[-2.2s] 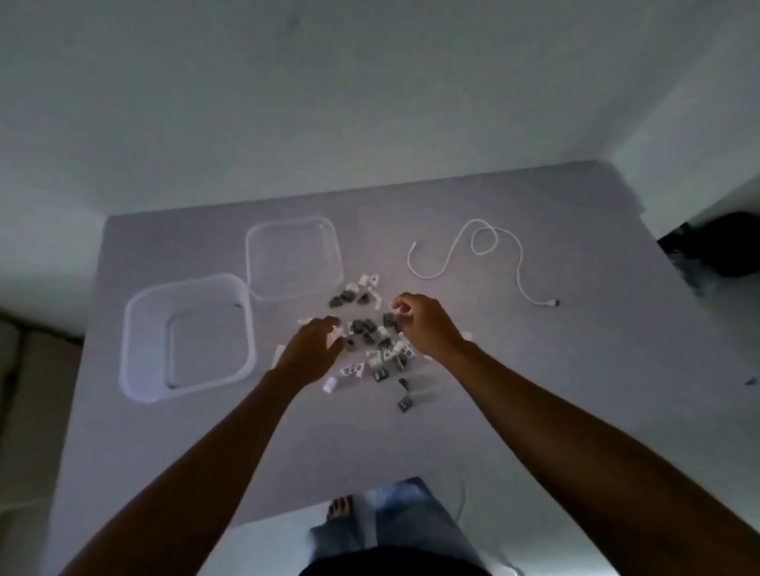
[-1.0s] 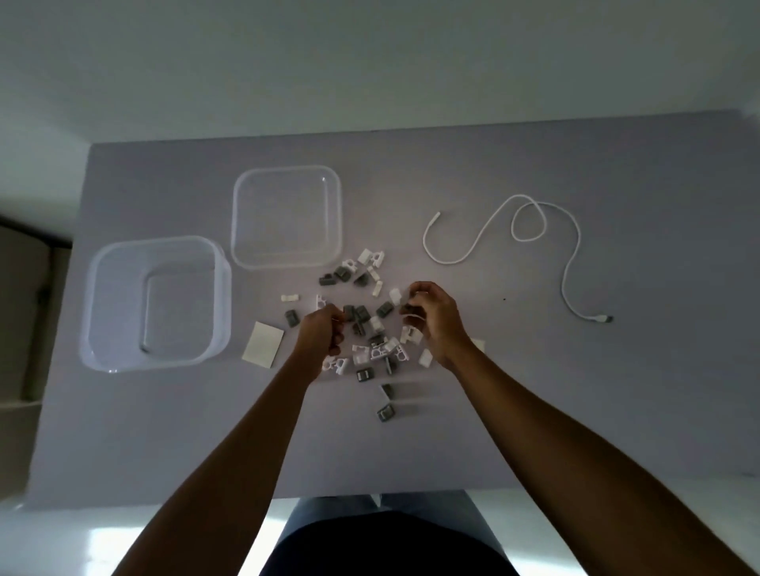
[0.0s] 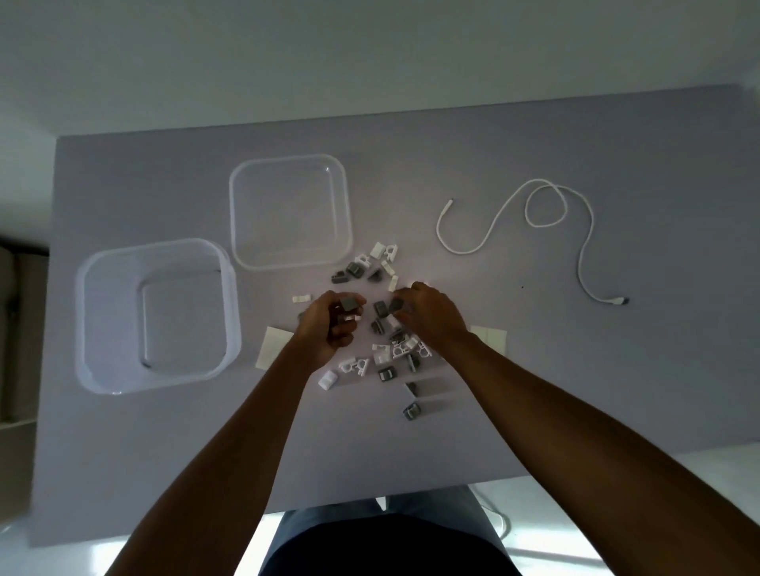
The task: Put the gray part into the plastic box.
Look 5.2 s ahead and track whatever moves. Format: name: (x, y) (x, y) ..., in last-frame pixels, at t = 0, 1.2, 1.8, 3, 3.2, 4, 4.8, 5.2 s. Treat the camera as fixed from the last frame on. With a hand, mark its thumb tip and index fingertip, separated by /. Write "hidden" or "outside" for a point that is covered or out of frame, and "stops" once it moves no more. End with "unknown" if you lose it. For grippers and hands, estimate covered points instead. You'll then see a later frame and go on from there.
gray plastic clips: (347, 305) (374, 324) (370, 330) (301, 319) (301, 317) (298, 287) (334, 273) (342, 271)
gray plastic clips: (398, 305) (407, 337) (405, 328) (400, 314) (378, 305) (399, 299) (382, 279) (384, 277)
left hand: (345, 301)/(365, 304) (395, 323)/(367, 334) (389, 334)/(359, 328) (312, 313)/(297, 333) (317, 315)/(298, 332) (310, 265)/(319, 282) (341, 274)/(330, 275) (343, 278)/(343, 262)
right hand: (395, 308)/(396, 296) (395, 339)/(399, 333) (393, 326)/(414, 316) (382, 310)/(396, 309) (366, 305)/(383, 304) (395, 264)/(387, 285) (378, 281)/(383, 278) (372, 276)/(382, 275)

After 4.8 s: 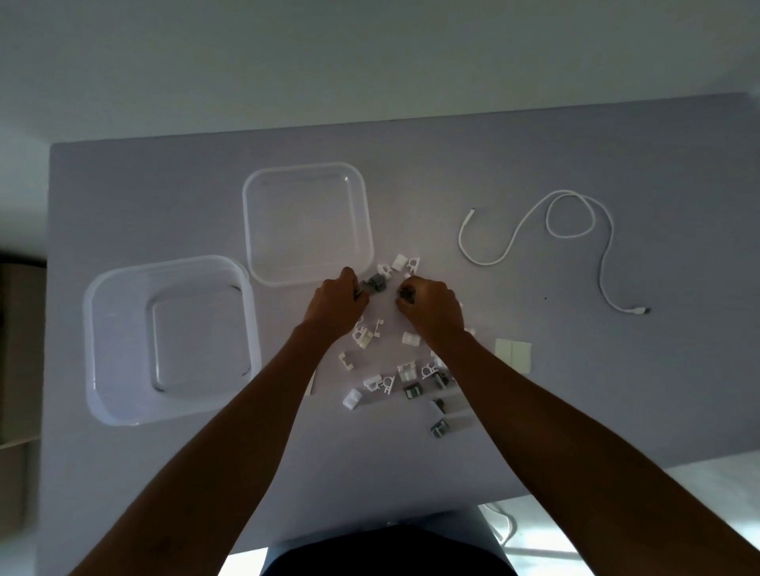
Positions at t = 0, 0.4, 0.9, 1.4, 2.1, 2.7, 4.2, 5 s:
gray plastic clips: (357, 289) (365, 286) (354, 281) (194, 350) (181, 364) (169, 377) (162, 365) (162, 365)
gray plastic clips: (407, 293) (411, 292) (415, 289) (197, 324) (185, 360) (177, 385) (185, 380) (185, 380)
left hand: (363, 289)/(351, 290) (366, 292)/(364, 275) (345, 286)/(338, 287) (174, 360)/(161, 368) (173, 385)/(168, 374) (107, 365)/(120, 367) (351, 300)/(353, 283) (390, 299)/(387, 291)
right hand: (401, 295)/(405, 291) (397, 291)/(406, 289) (385, 284)/(388, 293) (174, 317)/(184, 336) (190, 323)/(199, 343) (141, 377)/(164, 374) (415, 314)/(412, 309) (437, 386)/(447, 372)

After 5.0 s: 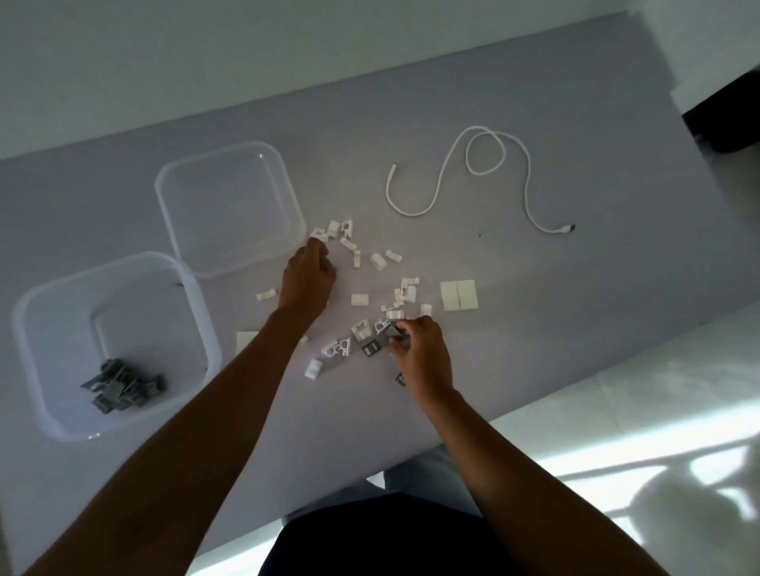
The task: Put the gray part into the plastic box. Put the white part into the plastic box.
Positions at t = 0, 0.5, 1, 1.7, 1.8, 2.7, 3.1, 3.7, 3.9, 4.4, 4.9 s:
few gray plastic clips: (325, 257) (339, 327) (370, 343) (352, 340) (351, 340) (215, 370) (158, 382) (130, 369) stops
few gray plastic clips: (394, 333) (410, 340) (402, 359) (435, 373) (429, 376) (284, 368) (136, 363) (109, 395) (109, 394) (141, 388) (141, 388)
left hand: (329, 266)/(323, 259) (338, 327)/(348, 313) (376, 352)/(369, 341) (365, 327)/(363, 349) (368, 324)/(366, 346) (151, 350)/(150, 369) (114, 380)/(123, 375) (47, 368)/(64, 359) (52, 371)/(65, 361) (64, 372)/(37, 361) (259, 308)/(255, 287)
right hand: (391, 339)/(399, 324) (407, 335)/(399, 339) (390, 361)/(400, 352) (439, 355)/(427, 367) (433, 351)/(424, 376) (276, 344)/(262, 346) (138, 343)/(126, 356) (113, 388)/(99, 381) (123, 385)/(92, 372) (172, 377)/(160, 362) (333, 313)/(319, 296)

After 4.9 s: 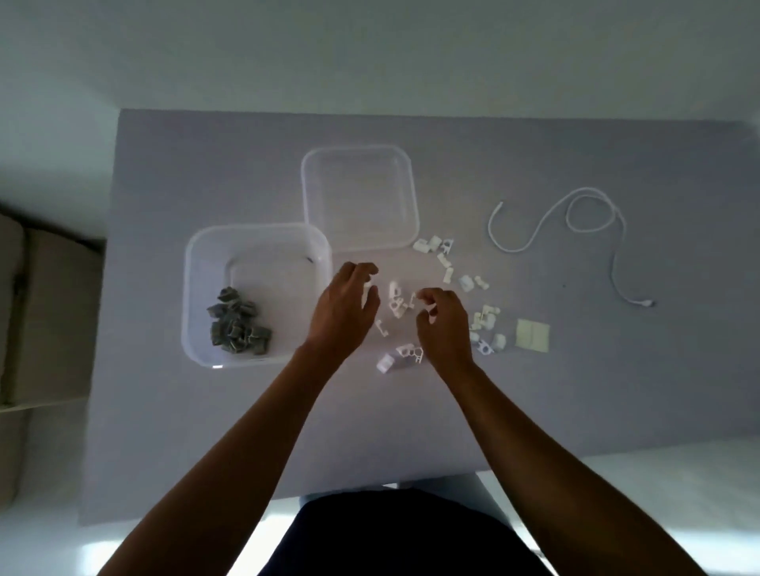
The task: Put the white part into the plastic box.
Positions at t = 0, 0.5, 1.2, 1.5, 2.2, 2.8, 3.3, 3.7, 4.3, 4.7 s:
white plastic clips: (398, 305) (402, 308) (417, 295) (411, 313) (393, 360) (394, 345) (417, 348) (422, 338) (437, 307) (441, 263)
white plastic clips: (439, 311) (443, 311) (478, 313) (470, 332) (466, 350) (429, 359) (478, 364) (503, 362) (480, 346) (502, 340)
left hand: (375, 292)/(377, 273) (386, 312)/(402, 286) (417, 292)/(419, 291) (407, 312)/(417, 308) (404, 372)/(386, 348) (398, 347)/(395, 342) (429, 356)/(415, 342) (435, 340)/(429, 347) (448, 303)/(453, 302) (446, 265)/(435, 277)
right hand: (430, 317)/(421, 298) (448, 323)/(438, 302) (482, 316)/(467, 305) (459, 328)/(454, 332) (447, 343)/(449, 349) (417, 362)/(427, 349) (470, 348)/(472, 352) (501, 335)/(488, 352) (471, 344)/(471, 338) (488, 325)/(489, 339)

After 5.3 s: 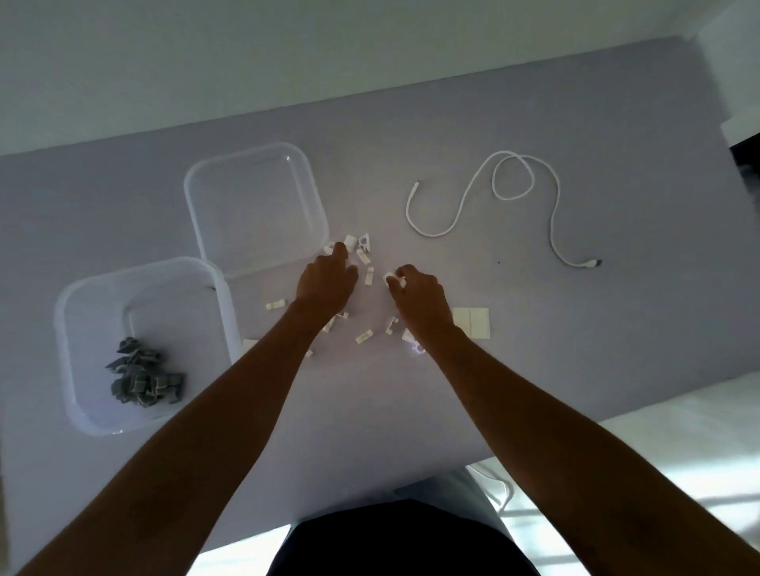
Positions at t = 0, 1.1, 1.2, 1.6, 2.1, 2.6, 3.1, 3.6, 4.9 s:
white plastic clips: (342, 254) (132, 346) (110, 348) (117, 361) (142, 360) (175, 348) (220, 355) (215, 359) (192, 384)
white plastic clips: (394, 280) (203, 333) (175, 342) (154, 376) (190, 367) (214, 369) stops
left hand: (352, 262)/(341, 254) (87, 331)/(109, 339) (63, 325)/(87, 345) (79, 347)/(93, 354) (105, 354)/(119, 359) (138, 342)/(154, 349) (189, 356)/(201, 358) (174, 351)/(183, 353) (344, 263)/(348, 255)
right hand: (390, 276)/(398, 277) (185, 302)/(182, 326) (149, 313)/(160, 339) (116, 376)/(130, 387) (187, 382)/(194, 375) (191, 363)/(186, 362) (212, 340)/(201, 354) (230, 336)/(223, 340) (389, 262)/(368, 238)

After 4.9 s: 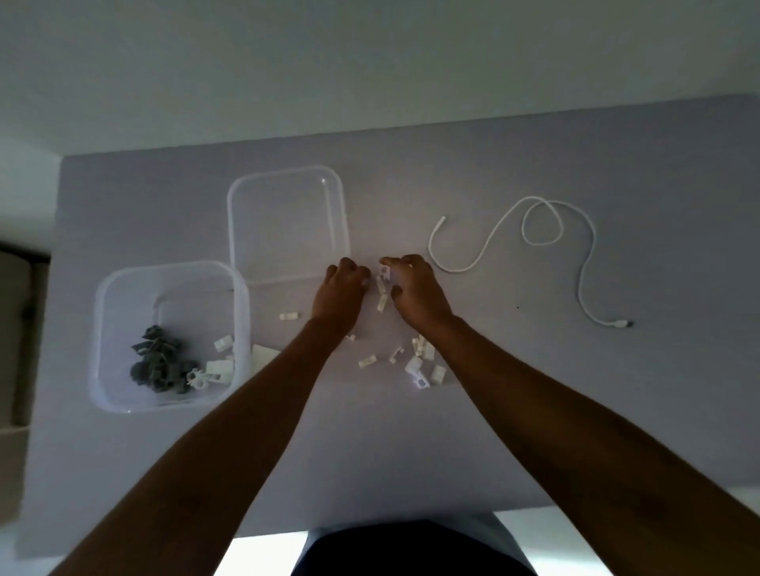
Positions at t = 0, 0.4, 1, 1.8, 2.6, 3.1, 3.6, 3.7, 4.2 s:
few white plastic clips: (361, 276) (363, 291) (395, 323) (410, 361) (388, 370) (377, 377) (343, 388) (333, 389) (158, 358)
few white plastic clips: (386, 272) (411, 274) (460, 346) (473, 373) (444, 379) (418, 403) (407, 393) (395, 389) (227, 351)
left hand: (358, 286)/(363, 278) (365, 291)/(369, 287) (403, 303)/(406, 319) (415, 347)/(396, 370) (384, 365)/(394, 386) (374, 368)/(375, 392) (338, 379)/(336, 403) (328, 378)/(326, 405) (149, 351)/(163, 364)
right hand: (401, 290)/(384, 264) (413, 282)/(408, 276) (442, 344)/(447, 351) (479, 360)/(459, 362) (439, 374)/(442, 372) (413, 395)/(423, 382) (405, 394)/(412, 389) (394, 391)/(402, 387) (225, 339)/(209, 343)

